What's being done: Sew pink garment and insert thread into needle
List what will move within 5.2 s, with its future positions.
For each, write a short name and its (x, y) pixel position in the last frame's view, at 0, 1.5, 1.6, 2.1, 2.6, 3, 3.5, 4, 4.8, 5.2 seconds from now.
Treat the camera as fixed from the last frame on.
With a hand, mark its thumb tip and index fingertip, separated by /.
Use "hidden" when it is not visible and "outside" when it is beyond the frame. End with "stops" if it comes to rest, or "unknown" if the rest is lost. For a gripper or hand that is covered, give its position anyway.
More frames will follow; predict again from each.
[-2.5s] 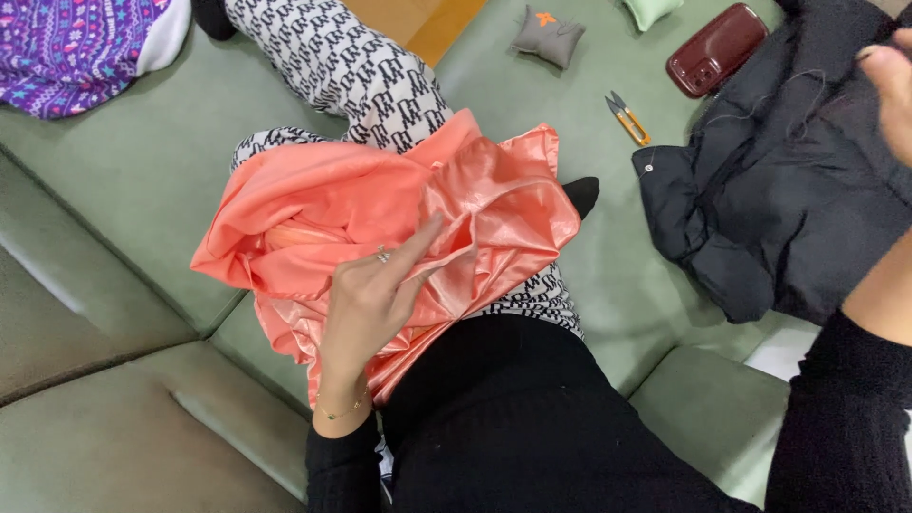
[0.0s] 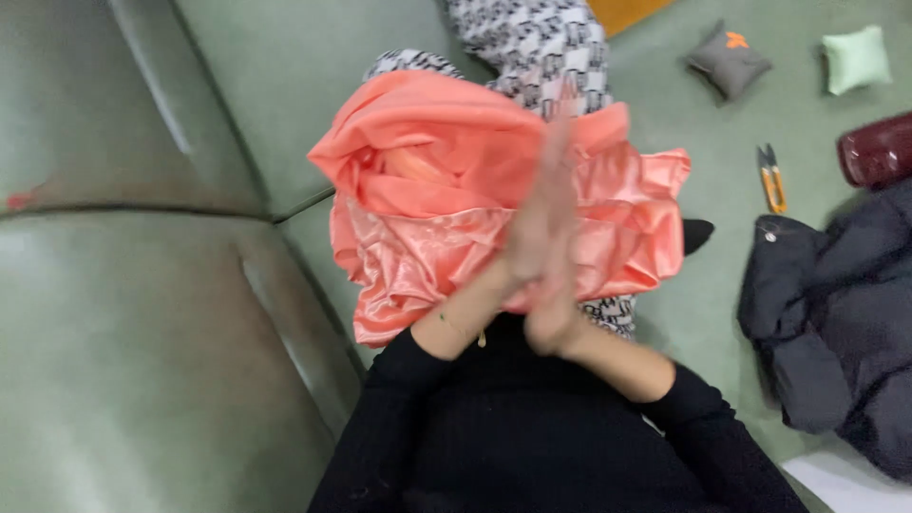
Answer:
pink satin garment: (477, 200) (456, 264) (452, 256) (456, 255) (453, 255) (451, 247) (421, 231) (445, 249) (460, 235) (427, 232)
left hand: (603, 196)/(587, 105) (445, 229)/(426, 232) (440, 226)/(423, 228) (404, 221)/(395, 226) (418, 224)/(412, 227) (320, 158)/(314, 164) (550, 296)/(505, 283) (360, 183)/(317, 216) (172, 100)/(190, 146) (558, 206)/(552, 223)
right hand: (549, 283)/(572, 202) (459, 228)/(468, 234) (480, 222)/(491, 234) (578, 234)/(596, 227) (514, 246)/(513, 260) (638, 263)/(631, 292) (583, 273)/(590, 285) (618, 284)/(627, 308) (776, 273)/(772, 289) (668, 282)/(670, 310)

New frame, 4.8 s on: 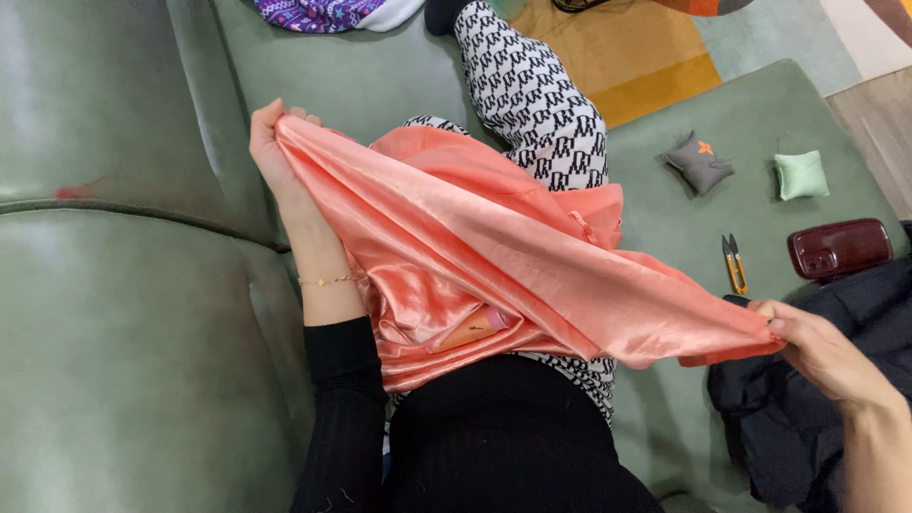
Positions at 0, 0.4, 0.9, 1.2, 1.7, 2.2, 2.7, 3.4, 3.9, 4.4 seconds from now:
pink satin garment: (499, 256) (477, 246) (505, 270) (521, 256) (519, 257) (504, 255) (499, 255) (496, 247) stops
left hand: (277, 104)/(278, 145) (590, 240)/(581, 255) (603, 216)/(544, 233) (552, 178)/(497, 203) (529, 179)/(479, 204) (518, 198)/(478, 224) (516, 205)/(483, 232) (497, 197)/(446, 213) (510, 209)/(472, 232) (481, 205)/(472, 224)
right hand: (768, 325)/(764, 340) (691, 306)/(689, 335) (676, 265)/(680, 293) (691, 263)/(690, 295) (695, 285)/(693, 315) (653, 263)/(631, 246) (576, 245)/(584, 259) (661, 227)/(646, 217) (643, 230)/(642, 234) (649, 249)/(651, 267)

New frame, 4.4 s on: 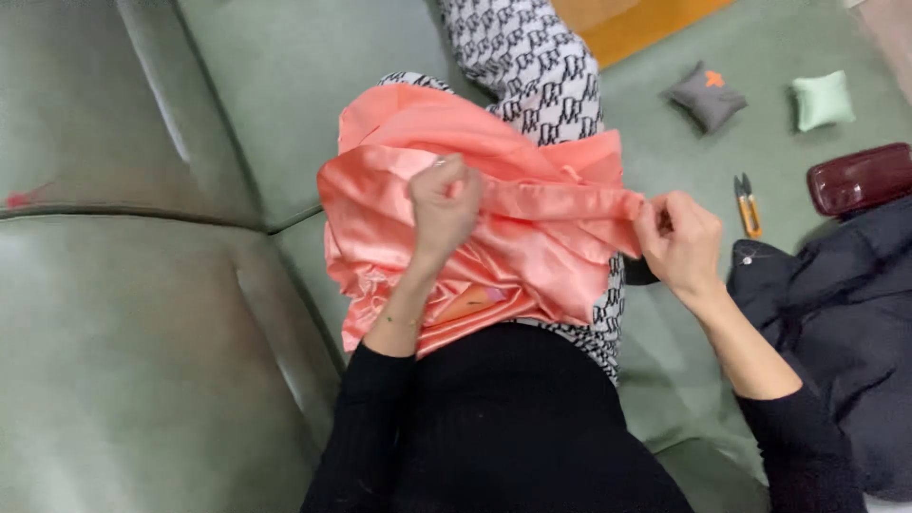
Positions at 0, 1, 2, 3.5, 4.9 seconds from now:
pink satin garment: (477, 221) (469, 224) (472, 211) (470, 209) (467, 202)
orange thread snips: (747, 207) (747, 207) (747, 207) (747, 207) (613, 273)
left hand: (460, 174)/(453, 196) (482, 179)/(447, 219) (490, 213)/(479, 192) (549, 274)/(536, 226) (526, 261)/(511, 222)
right hand: (644, 204)/(648, 223) (539, 197)/(547, 213) (630, 239)/(622, 222) (566, 308)/(564, 301) (590, 272)/(582, 269)

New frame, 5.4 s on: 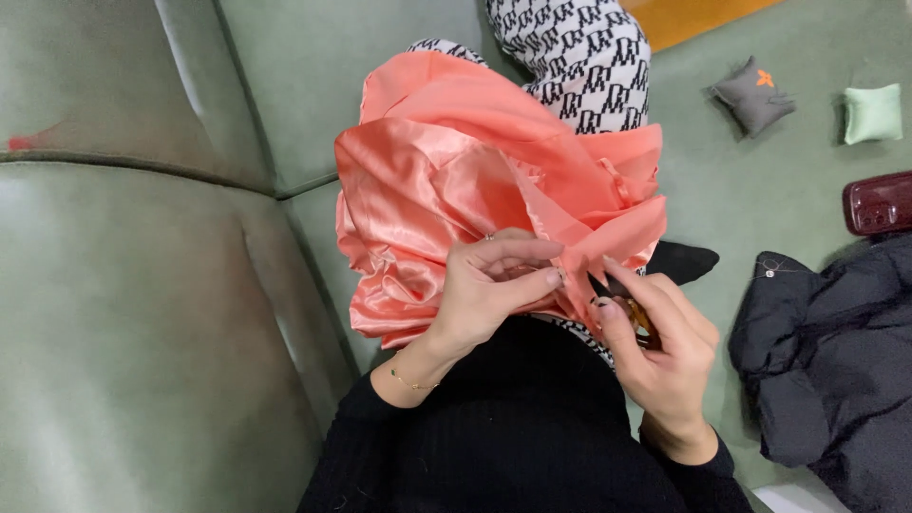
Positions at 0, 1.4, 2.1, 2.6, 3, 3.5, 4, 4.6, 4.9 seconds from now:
orange thread snips: (621, 306) (599, 306) (612, 301) (610, 305) (606, 303) (597, 299) (589, 288) (633, 340) (652, 345)
left hand: (560, 277)/(556, 244) (559, 282)/(558, 253) (561, 276)/(557, 246) (562, 277)/(558, 247) (563, 277)/(559, 250) (569, 280)/(565, 249) (573, 279)/(568, 245) (568, 272)/(567, 233) (573, 271)/(579, 240)
right hand: (610, 294)/(610, 265) (596, 305)/(590, 271) (626, 310)/(600, 270) (604, 297)/(605, 268) (600, 296)/(601, 268) (591, 289)/(605, 264) (590, 288)/(592, 266) (604, 295)/(613, 299) (622, 296)/(623, 306)

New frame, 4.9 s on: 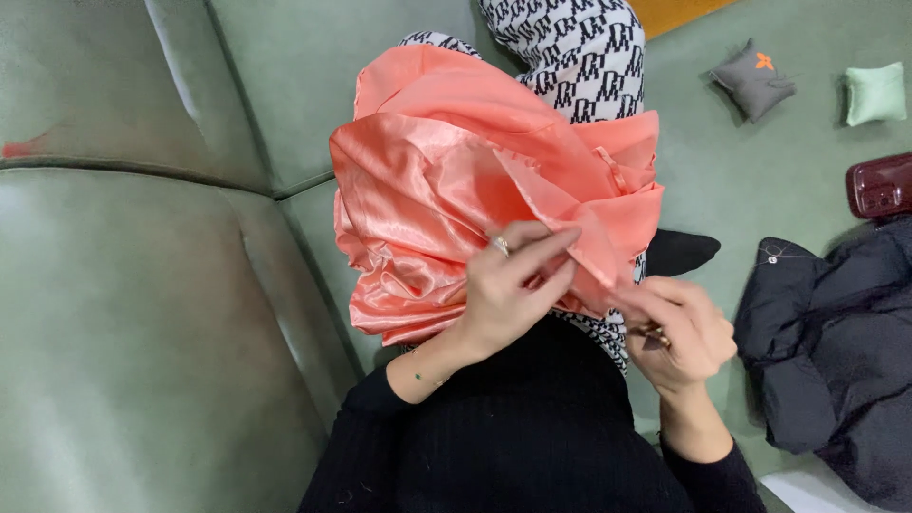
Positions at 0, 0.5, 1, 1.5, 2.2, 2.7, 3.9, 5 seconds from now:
pink satin garment: (492, 185) (491, 197) (487, 206) (489, 203) (490, 201) (486, 192) (501, 196) (493, 166)
orange thread snips: (648, 332) (773, 191) (757, 201) stops
left hand: (567, 260)/(572, 228) (529, 224)/(488, 235) (534, 202)/(482, 223) (481, 172)/(433, 206) (441, 161)/(399, 196) (570, 290)/(573, 265) (353, 196)/(340, 203) (413, 201)/(411, 197)
right hand: (618, 284)/(619, 294) (749, 186)/(767, 185) (542, 210)/(536, 214) (678, 190)/(668, 199) (697, 183)/(692, 194) (615, 278)/(609, 254) (475, 328)/(456, 273) (346, 137)/(346, 147)

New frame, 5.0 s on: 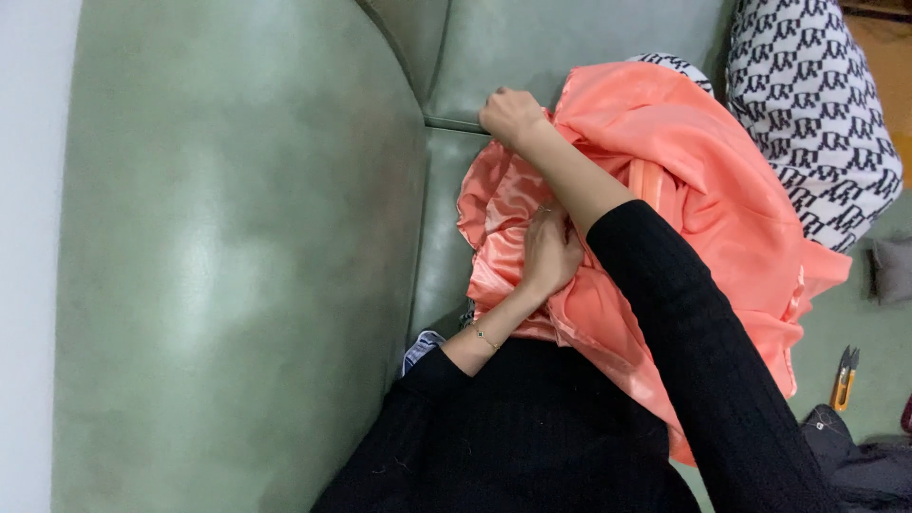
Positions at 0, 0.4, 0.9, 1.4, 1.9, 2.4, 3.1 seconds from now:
pink satin garment: (648, 235) (648, 235) (650, 237) (634, 255) (644, 267) (680, 287) (684, 293)
sewing needle with thread: hidden hidden hidden hidden (631, 193) (668, 299) (668, 287)
left hand: (567, 230)/(570, 225) (566, 232)/(571, 225) (574, 226)/(572, 222) (550, 185)/(529, 175) (551, 176)/(540, 154) (655, 269)/(624, 231) (662, 281)/(632, 249)
right hand: (507, 119)/(498, 127) (497, 132)/(496, 138) (495, 129)/(497, 130) (612, 120)/(606, 124) (643, 190)/(648, 184) (671, 309)/(683, 307) (665, 302)/(678, 294)

